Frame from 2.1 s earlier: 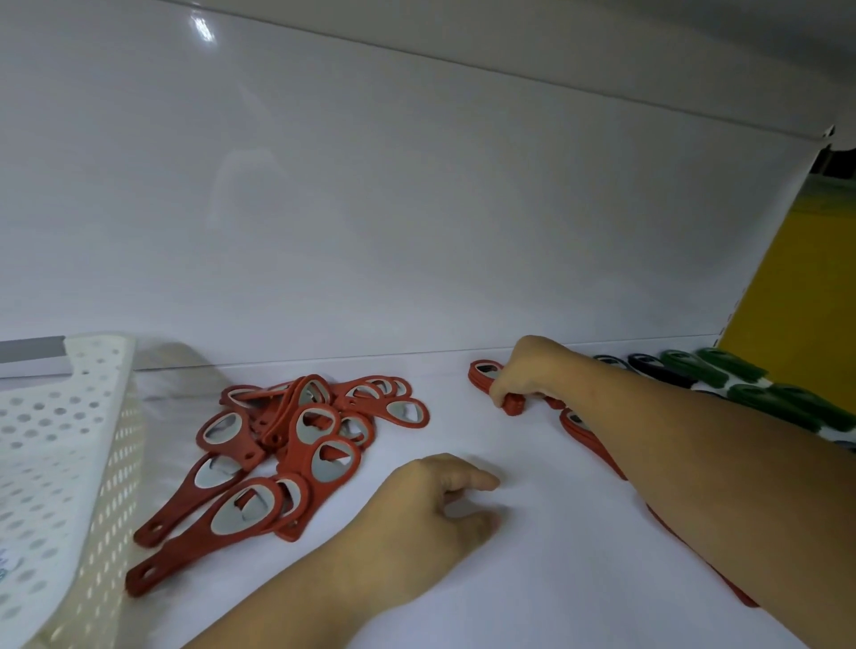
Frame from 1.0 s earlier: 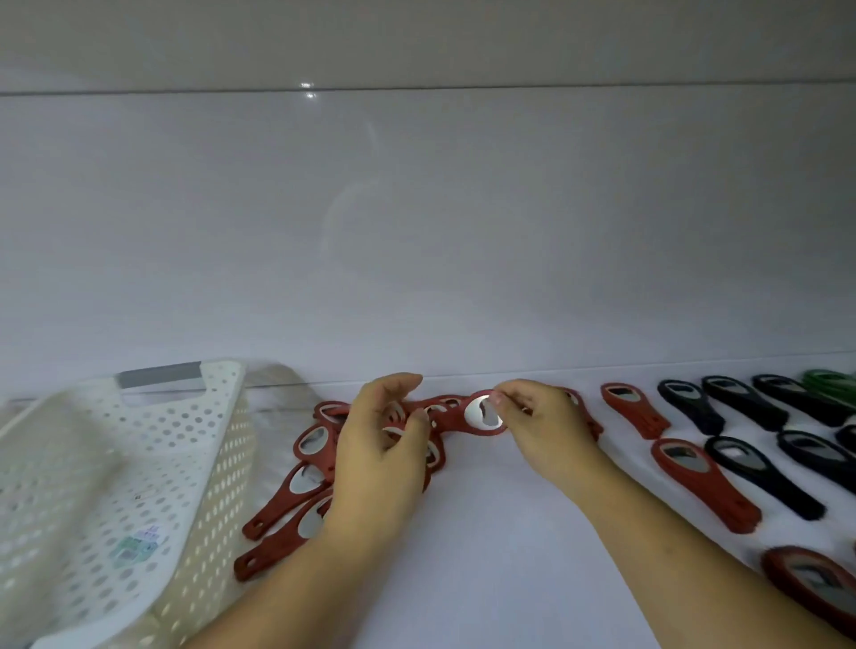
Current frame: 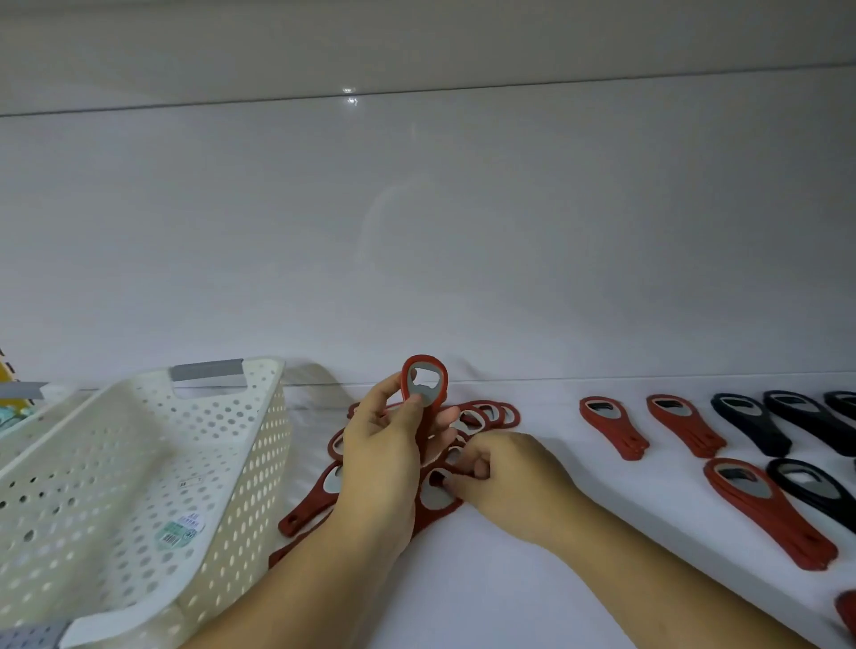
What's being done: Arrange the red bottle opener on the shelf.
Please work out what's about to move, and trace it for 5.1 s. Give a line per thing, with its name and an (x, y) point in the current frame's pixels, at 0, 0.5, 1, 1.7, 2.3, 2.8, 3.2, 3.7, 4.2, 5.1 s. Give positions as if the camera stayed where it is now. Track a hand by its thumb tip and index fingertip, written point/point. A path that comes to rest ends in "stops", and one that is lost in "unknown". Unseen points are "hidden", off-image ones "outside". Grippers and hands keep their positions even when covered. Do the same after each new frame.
stack of red bottle openers: (423, 397) (473, 432) (384, 393) (398, 394) (425, 403) (458, 431) (415, 415) (443, 437) (464, 463) (488, 444)
left hand: (417, 394)/(418, 371) (469, 417)/(484, 406) (393, 389)/(377, 371) (412, 382)/(397, 355) (437, 398)/(436, 373) (472, 433)/(481, 401) (443, 425)/(427, 379) (489, 409)/(499, 435) (490, 466)/(508, 452) (508, 480)/(480, 360)
right hand: (433, 476)/(464, 478) (499, 412)/(501, 416) (445, 462)/(429, 430) (512, 414)/(508, 412) (528, 399)/(523, 401) (508, 410)/(511, 412) (468, 460)/(491, 463) (521, 397)/(515, 398) (500, 408)/(507, 421) (482, 498)/(498, 501)

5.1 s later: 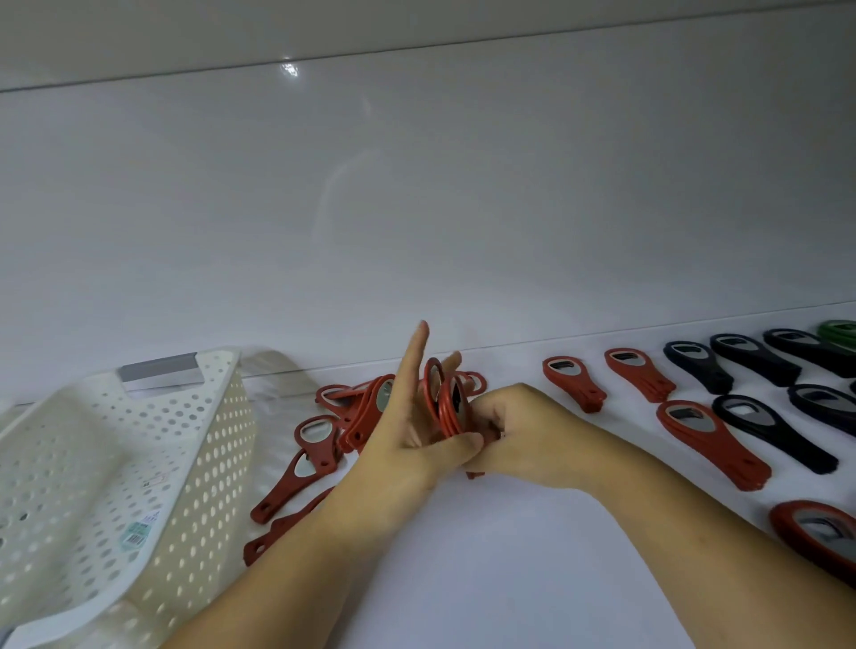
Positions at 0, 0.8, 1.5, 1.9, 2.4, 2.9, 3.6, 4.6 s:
stack of red bottle openers: (452, 412) (477, 435) (530, 455) (648, 458) (640, 456) stops
stack of red bottle openers: hidden hidden hidden (391, 436) (391, 436) (401, 426) (404, 378) (370, 381)
left hand: (472, 443)/(437, 331) (497, 463)/(491, 385) (516, 453)/(485, 378) (518, 490)/(527, 461) (460, 473)/(510, 468) (356, 390)/(368, 364) (401, 383)/(418, 355) (376, 370)/(394, 370)
right hand: (450, 463)/(464, 464) (457, 486)/(476, 477) (517, 489)/(573, 489) (642, 495)/(673, 471) (521, 376)/(578, 409) (416, 406)/(459, 396) (465, 351)/(457, 371) (419, 406)/(418, 393)

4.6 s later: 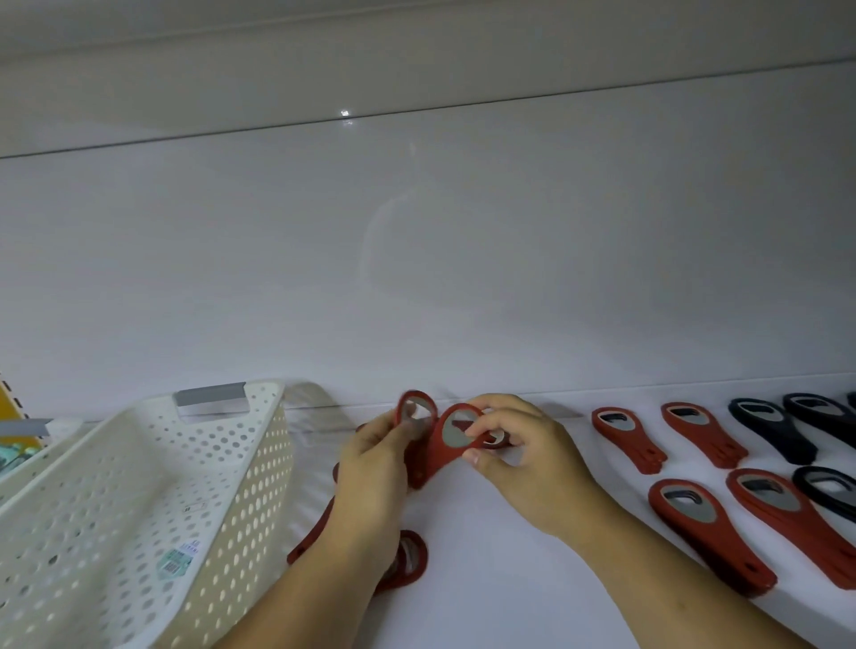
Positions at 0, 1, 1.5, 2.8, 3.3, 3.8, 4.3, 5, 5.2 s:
stack of red bottle openers: (416, 428) (427, 443) (446, 459) (407, 431) (415, 453) (458, 481) (465, 473) (677, 646) outside
left hand: (420, 414)/(438, 415) (442, 427)/(448, 414) (457, 447)/(484, 442) (428, 436)/(424, 384) (432, 429)/(431, 387) (486, 444)/(497, 414) (493, 451)/(476, 420) outside/(743, 575) outside/(758, 595)
right hand: (462, 454)/(462, 441) (503, 422)/(493, 427) (489, 417)/(479, 427) (512, 417)/(515, 415) (480, 453)/(489, 450) (446, 481)/(465, 398) (450, 536)/(458, 531) outside outside

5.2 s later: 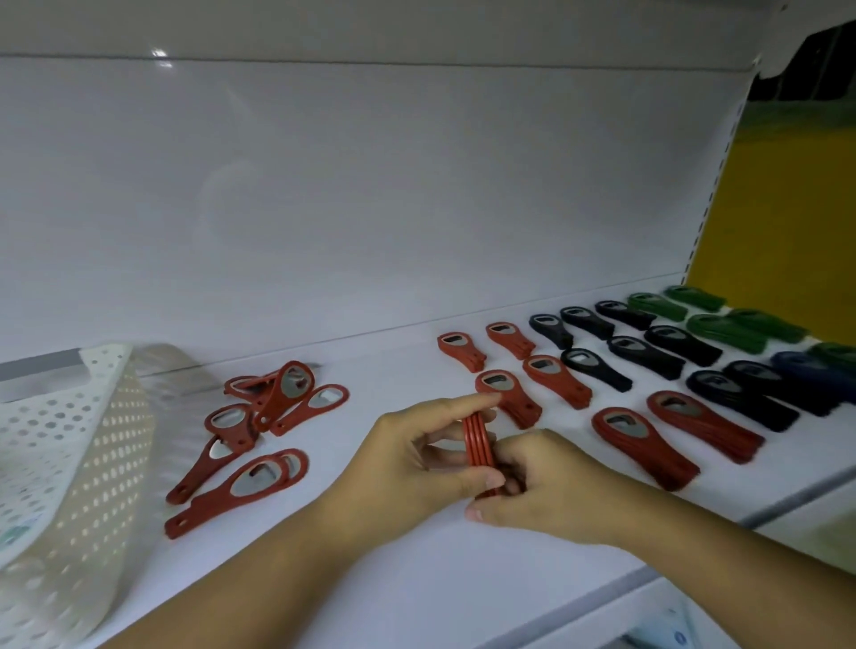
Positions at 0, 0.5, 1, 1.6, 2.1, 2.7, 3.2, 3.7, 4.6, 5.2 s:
stack of red bottle openers: (480, 452) (489, 460) (574, 466) (564, 453) (555, 443) stops
stack of red bottle openers: (230, 492) (230, 492) (230, 492) (230, 492) (246, 485) (225, 460) (214, 465) (245, 479) (239, 470) (210, 472)
left hand: (503, 477)/(509, 391) (497, 471)/(495, 374) (469, 462)/(480, 430) (358, 397)/(388, 388) (211, 527)/(237, 476) (230, 458)/(242, 438) (220, 482)/(220, 431) (248, 452)/(269, 433) (246, 473)/(247, 436) (218, 475)/(222, 433)
right hand: (458, 509)/(485, 506) (484, 504)/(515, 511) (576, 497)/(612, 471) (425, 440)/(467, 442) (263, 452)/(280, 442) (298, 426)/(293, 426) (296, 442)/(313, 428) (290, 416)/(284, 422) (325, 420)/(317, 418) (332, 373)/(325, 384)

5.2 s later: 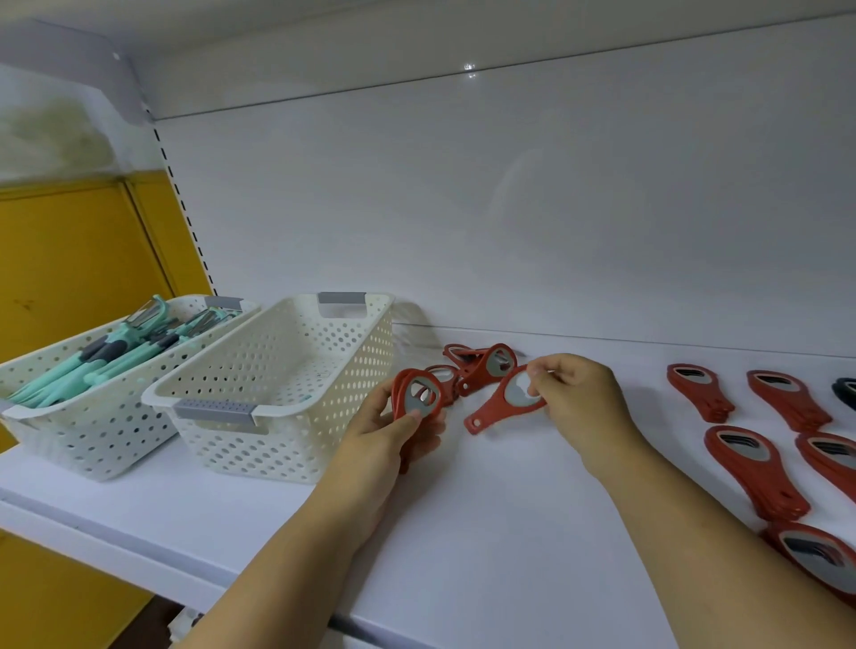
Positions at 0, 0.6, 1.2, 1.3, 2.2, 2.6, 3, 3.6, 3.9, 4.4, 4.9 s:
stack of red bottle openers: (415, 408) (436, 417) (416, 410) (417, 411) (429, 450) (464, 449) (532, 456) (561, 480) (551, 485) (572, 433) (620, 406)
left hand: (420, 414)/(430, 382) (449, 432)/(448, 387) (436, 430)/(434, 381) (434, 434)/(437, 384) (441, 383)/(476, 386) (501, 429)/(502, 373) (578, 440)/(557, 396) (580, 507)/(583, 406) (576, 513)/(577, 430) (575, 424)/(580, 363) (554, 418)/(565, 400)
right hand: (532, 365)/(523, 373) (491, 391)/(480, 387) (513, 362)/(522, 363) (514, 367)/(515, 370) (470, 368)/(476, 368) (516, 405)/(523, 421) (520, 528)/(530, 521) (540, 531)/(563, 543) (529, 540)/(558, 548) (557, 477)/(573, 483) (618, 434)/(650, 427)

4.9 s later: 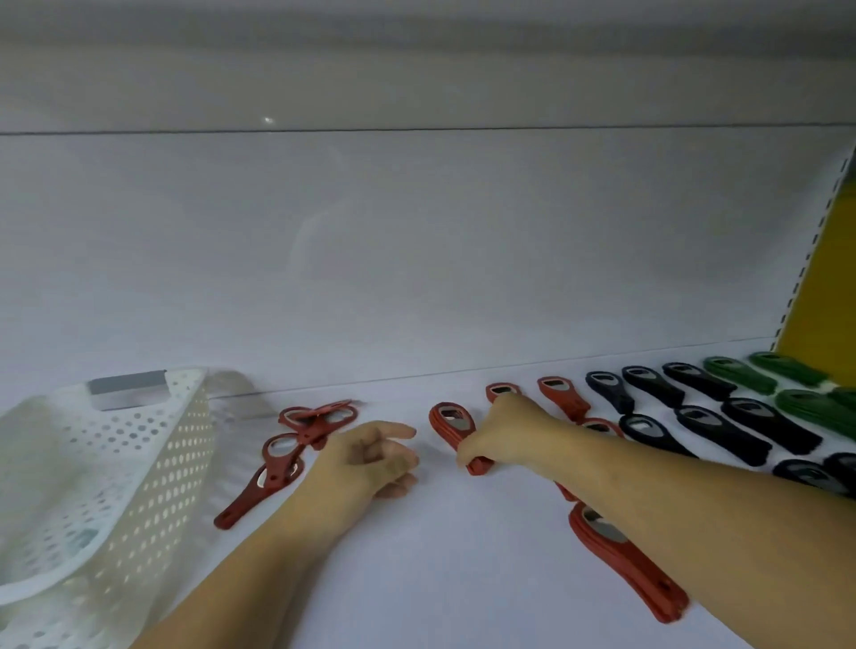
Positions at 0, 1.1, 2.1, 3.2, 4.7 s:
stack of red bottle openers: (459, 435) (458, 407) stops
stack of red bottle openers: (318, 422) (318, 422) (318, 422) (332, 427) (274, 418)
left hand: (406, 464)/(413, 443) (395, 458)/(415, 455) (250, 413)/(264, 394) (319, 425)/(331, 398) (283, 414)/(282, 391)
right hand: (462, 461)/(484, 447) (471, 416)/(479, 408) (353, 413)/(350, 373) (345, 389)/(335, 388) (323, 417)/(327, 423)

